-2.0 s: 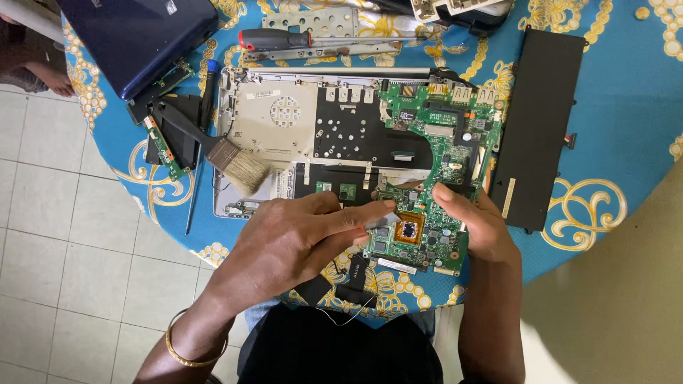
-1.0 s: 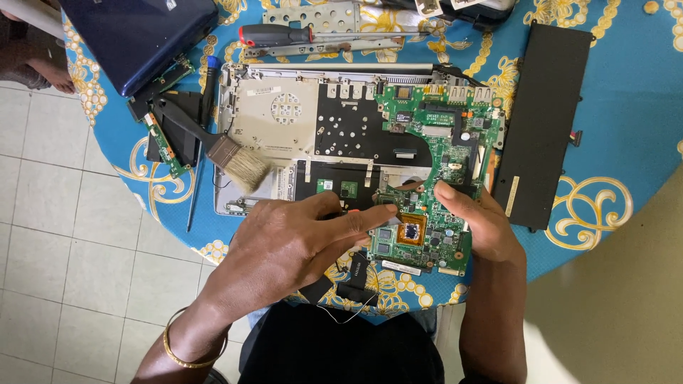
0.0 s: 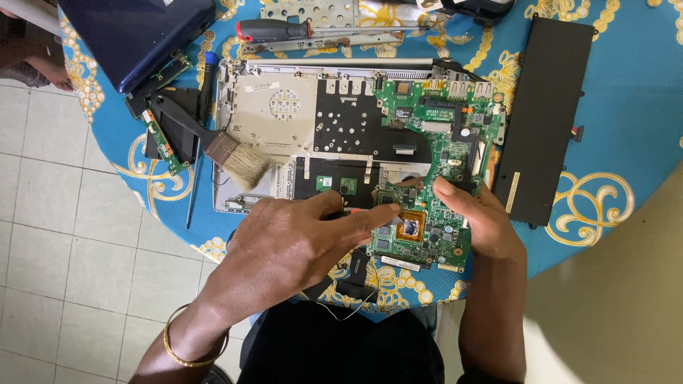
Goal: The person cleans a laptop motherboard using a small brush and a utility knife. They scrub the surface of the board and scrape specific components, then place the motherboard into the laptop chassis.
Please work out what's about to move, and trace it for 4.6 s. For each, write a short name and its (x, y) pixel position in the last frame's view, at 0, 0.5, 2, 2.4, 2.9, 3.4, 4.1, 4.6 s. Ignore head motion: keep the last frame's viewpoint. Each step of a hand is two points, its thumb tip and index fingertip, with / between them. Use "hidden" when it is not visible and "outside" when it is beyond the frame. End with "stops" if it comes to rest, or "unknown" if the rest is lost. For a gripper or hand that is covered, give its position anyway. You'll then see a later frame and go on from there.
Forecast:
orange and black utility knife: (350, 213) (348, 215) (352, 218) (352, 221) (354, 225) stops
left hand: (363, 239)/(390, 205) (355, 229)/(389, 204) (367, 240)/(400, 212) (369, 240)/(401, 216) (356, 231)/(406, 221) (361, 238)/(402, 221) (365, 242)/(405, 222) (370, 247)/(407, 224)

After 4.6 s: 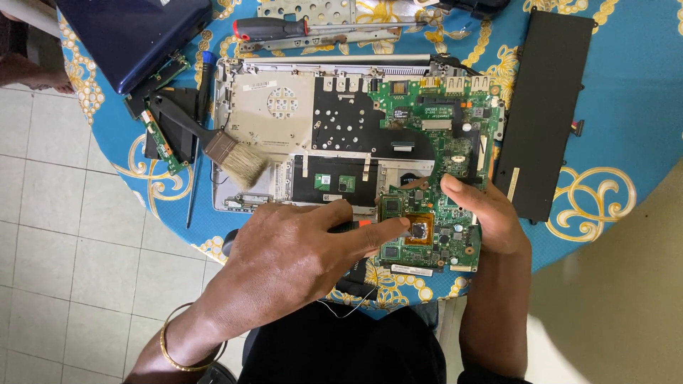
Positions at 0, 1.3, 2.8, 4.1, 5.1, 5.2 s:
green laptop motherboard: (451, 171) (455, 165) (456, 160) (453, 156) (452, 163) (453, 164)
orange and black utility knife: (351, 226) (340, 214) (347, 213) (357, 217) stops
left hand: (368, 244)/(404, 220) (360, 227)/(391, 195) (369, 226)/(397, 195) (349, 221)/(402, 194) (367, 223)/(406, 201) (379, 230)/(409, 199)
right hand: (456, 213)/(456, 186) (443, 225)/(455, 182) (439, 220)/(452, 177) (448, 176)/(443, 160) (458, 196)/(449, 174) (461, 196)/(453, 174)

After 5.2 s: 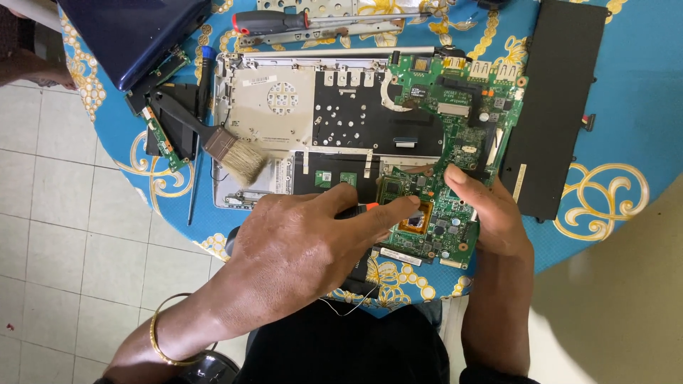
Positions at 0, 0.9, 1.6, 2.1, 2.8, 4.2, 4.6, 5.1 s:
orange and black utility knife: (353, 212) (352, 211) (357, 219) (360, 225) (359, 229) (389, 201) stops
left hand: (379, 230)/(410, 198) (376, 226)/(412, 199) (375, 233)/(417, 210) (373, 234)/(422, 220) (369, 241)/(420, 225) (378, 216)/(396, 177) stops
right hand: (467, 193)/(458, 171) (467, 198)/(457, 177) (464, 190)/(455, 173) (464, 206)/(459, 182) (461, 202)/(452, 180) (451, 176)/(445, 168) (450, 184)/(446, 173) (448, 163)/(434, 150)

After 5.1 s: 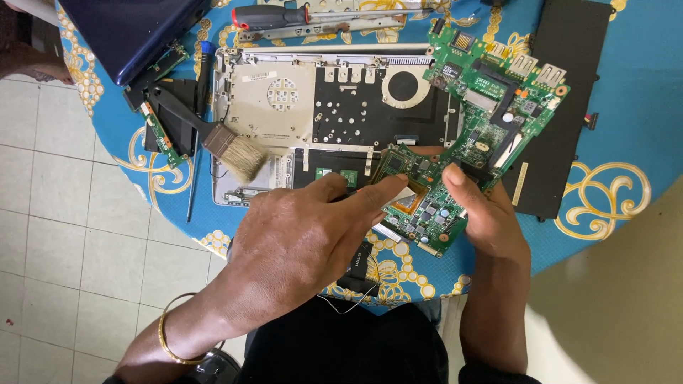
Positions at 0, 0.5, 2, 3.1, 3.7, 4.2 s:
green laptop motherboard: (467, 148) (469, 150) (453, 158) (451, 156) stops
orange and black utility knife: (395, 198) (396, 200) (353, 207) (355, 217) (358, 215) (301, 214)
left hand: (378, 215)/(399, 175) (380, 217)/(400, 178) (365, 225)/(404, 195) (352, 227)/(409, 205) (351, 223)/(410, 201) (343, 214)/(408, 210)
right hand: (449, 163)/(435, 149) (454, 201)/(459, 172) (459, 205)/(447, 176) (463, 184)/(446, 166) (457, 184)/(446, 164) (456, 205)/(447, 179)

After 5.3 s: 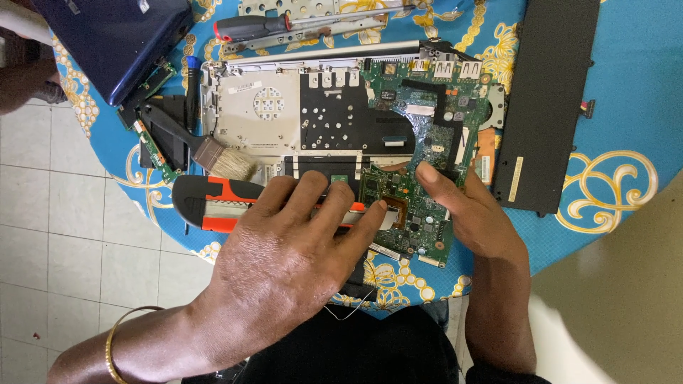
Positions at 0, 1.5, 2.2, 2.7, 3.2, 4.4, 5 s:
orange and black utility knife: (272, 210) (271, 213) (274, 214) (274, 219) (275, 221) (336, 230) (339, 232)
left hand: (366, 222)/(379, 200) (371, 213)/(368, 210) (364, 215)/(371, 205) (365, 215)/(372, 205) (362, 218)/(376, 202) (352, 243)/(389, 209) (349, 254)/(395, 215)
right hand: (422, 169)/(406, 140) (448, 208)/(424, 180) (416, 174)/(436, 145) (416, 179)/(467, 196) (417, 174)/(423, 149) (449, 220)/(445, 182) (452, 208)/(446, 175)

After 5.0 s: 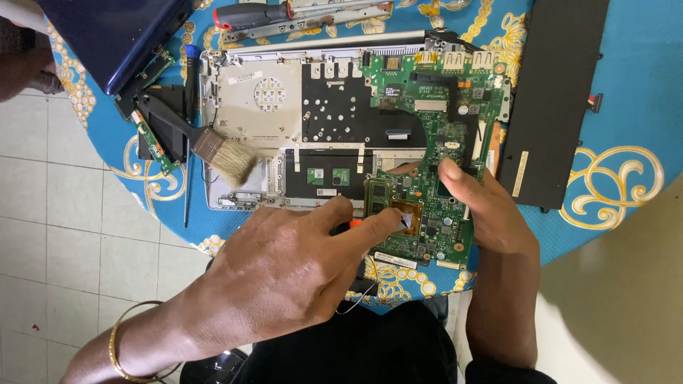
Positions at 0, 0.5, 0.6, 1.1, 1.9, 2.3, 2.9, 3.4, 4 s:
green laptop motherboard: (443, 156) (441, 156) (442, 155) (441, 155) (464, 174) (451, 162) (453, 157) (472, 148) (471, 150)
orange and black utility knife: (344, 226) (339, 225) (340, 225) (343, 221) (297, 242) (283, 237) (286, 234) stops
left hand: (354, 248)/(402, 209) (354, 242)/(394, 211) (352, 244)/(393, 214) (359, 242)/(397, 207) (336, 251)/(339, 206) (363, 222)/(335, 228) (371, 206)/(343, 216) (366, 194)/(346, 206) (374, 201)/(348, 211)
right hand: (456, 203)/(450, 169) (451, 209)/(449, 174) (444, 221)/(450, 176) (453, 208)/(448, 175) (447, 227)/(433, 178) (451, 222)/(447, 192) (451, 214)/(443, 190) (426, 194)/(453, 142) (476, 198)/(451, 186)

